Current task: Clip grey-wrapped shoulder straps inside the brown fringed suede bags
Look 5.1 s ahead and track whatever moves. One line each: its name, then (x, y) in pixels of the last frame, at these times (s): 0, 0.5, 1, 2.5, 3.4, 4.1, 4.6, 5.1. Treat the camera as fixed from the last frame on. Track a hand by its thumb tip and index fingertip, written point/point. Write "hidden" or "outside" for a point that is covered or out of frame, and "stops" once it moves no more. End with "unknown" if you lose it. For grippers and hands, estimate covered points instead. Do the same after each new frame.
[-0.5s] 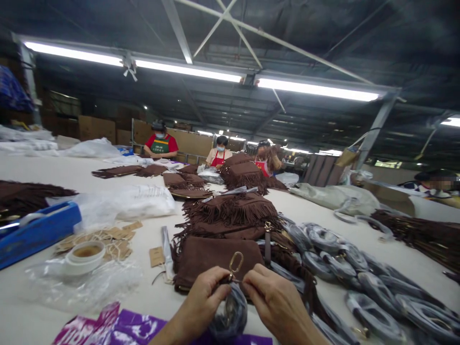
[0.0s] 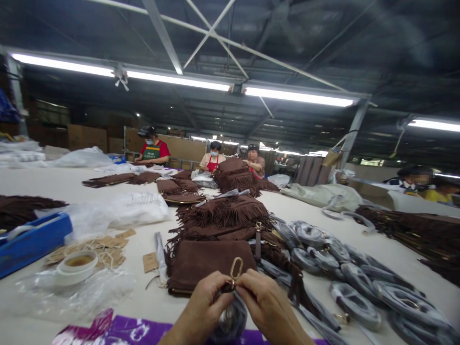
grey-wrapped coiled shoulder strap: (229, 320) (243, 324) (258, 332) (222, 314) (222, 316) (221, 316) (219, 316) (218, 309)
brown fringed suede bag: (211, 264) (211, 264) (211, 264) (217, 258) (220, 261) (224, 260) (222, 261) (223, 257)
left hand: (234, 296)/(237, 299) (245, 282)/(246, 298) (258, 269)/(262, 281) (183, 245)/(186, 254) (188, 269)/(197, 265) (191, 268)/(195, 273) (190, 270)/(195, 272) (188, 259)/(194, 263)
right hand: (239, 286)/(237, 300) (251, 297)/(249, 306) (271, 287)/(269, 280) (200, 267)/(203, 275) (204, 274)/(203, 282) (200, 272)/(195, 279) (200, 273)/(195, 280) (196, 266)/(190, 273)

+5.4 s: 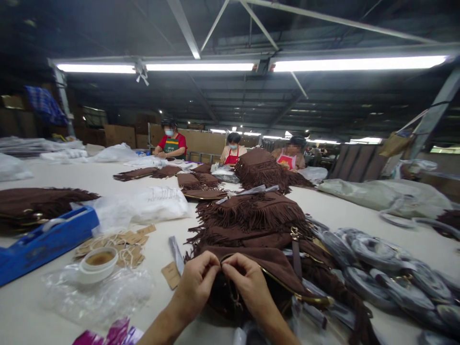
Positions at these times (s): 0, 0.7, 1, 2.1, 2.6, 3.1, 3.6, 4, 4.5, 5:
grey-wrapped coiled shoulder strap: (249, 335) (238, 327) (238, 322) (239, 327) (239, 326) (237, 326) (236, 326) (236, 328) (236, 334) (240, 337)
brown fringed suede bag: (252, 270) (248, 269) (248, 269) (248, 269) (248, 269) (248, 269) (248, 269) (248, 269) (248, 269) (248, 280)
left hand: (217, 266)/(218, 275) (235, 286)/(230, 290) (233, 282)/(231, 289) (227, 283)/(223, 289) (226, 281)/(221, 289) (229, 277)/(227, 289) (227, 280)/(225, 292) (225, 280)/(222, 292) (224, 275)/(222, 287) (212, 275)/(221, 280)
right hand: (224, 265)/(224, 274) (239, 253)/(232, 246) (254, 249)/(243, 247) (230, 273)/(230, 283) (229, 274)/(229, 284) (231, 270)/(230, 280) (230, 273)/(230, 284) (230, 275)/(233, 291) (233, 275)/(226, 277) outside

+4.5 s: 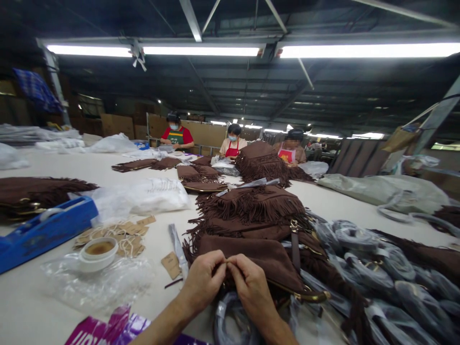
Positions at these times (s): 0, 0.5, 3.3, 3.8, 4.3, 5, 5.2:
brown fringed suede bag: (246, 259) (247, 270) hidden hidden hidden hidden hidden
brown fringed suede bag: (203, 187) (203, 187) (205, 187) (211, 178) (216, 245) (216, 280) (217, 281)
left hand: (224, 265)/(221, 277) (211, 265)/(220, 270) (201, 199)/(202, 197) (206, 176)/(209, 179) (208, 261)/(202, 270) (194, 303)/(193, 317) (190, 309)/(198, 323)
right hand: (233, 266)/(226, 267) outside/(241, 339) unknown

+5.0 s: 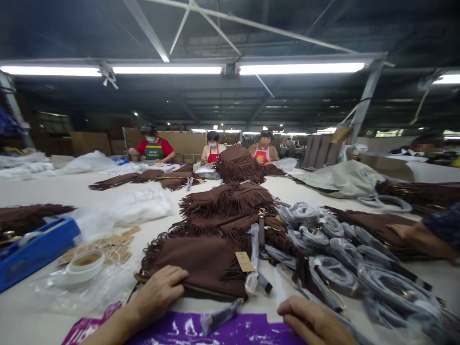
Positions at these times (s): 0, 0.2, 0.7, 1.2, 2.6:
brown fringed suede bag: (198, 266) (198, 266) (195, 267) (202, 276) (198, 265)
left hand: (179, 288)/(179, 298) (176, 292)/(184, 301) (126, 295)/(142, 291) (137, 295)/(147, 296) (119, 287)/(127, 274)
right hand: (283, 314)/(279, 321) (249, 309)/(242, 319) (221, 305)/(218, 317) (167, 324)/(157, 296) (184, 283)/(181, 294)

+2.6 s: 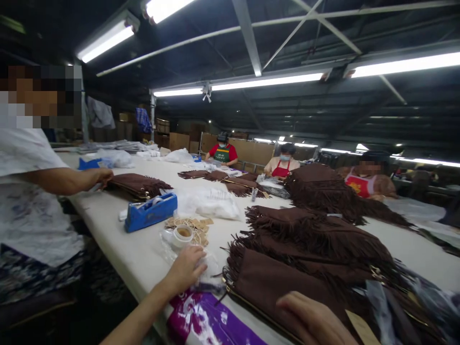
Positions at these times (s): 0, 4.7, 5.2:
left hand: (204, 264)/(208, 255) outside outside

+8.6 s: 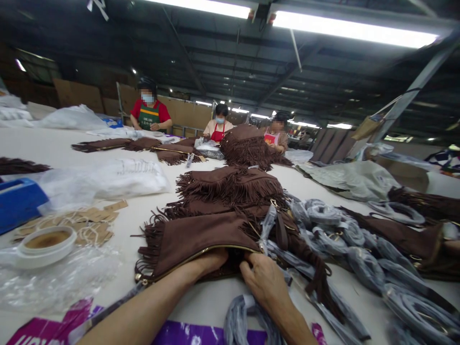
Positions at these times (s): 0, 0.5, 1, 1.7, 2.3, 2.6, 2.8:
brown fringed suede bag: (201, 242) (200, 243) (200, 243) (196, 252) stops
grey-wrapped coiled shoulder strap: (249, 322) (247, 323) (248, 315) (247, 300) (247, 295) (245, 298) (246, 300)
right hand: (248, 261)/(244, 270) (245, 259)/(241, 262) (251, 257)/(240, 252) (284, 244)/(268, 237) (264, 255)/(258, 254) (261, 257)/(259, 256) (259, 260)/(256, 260)

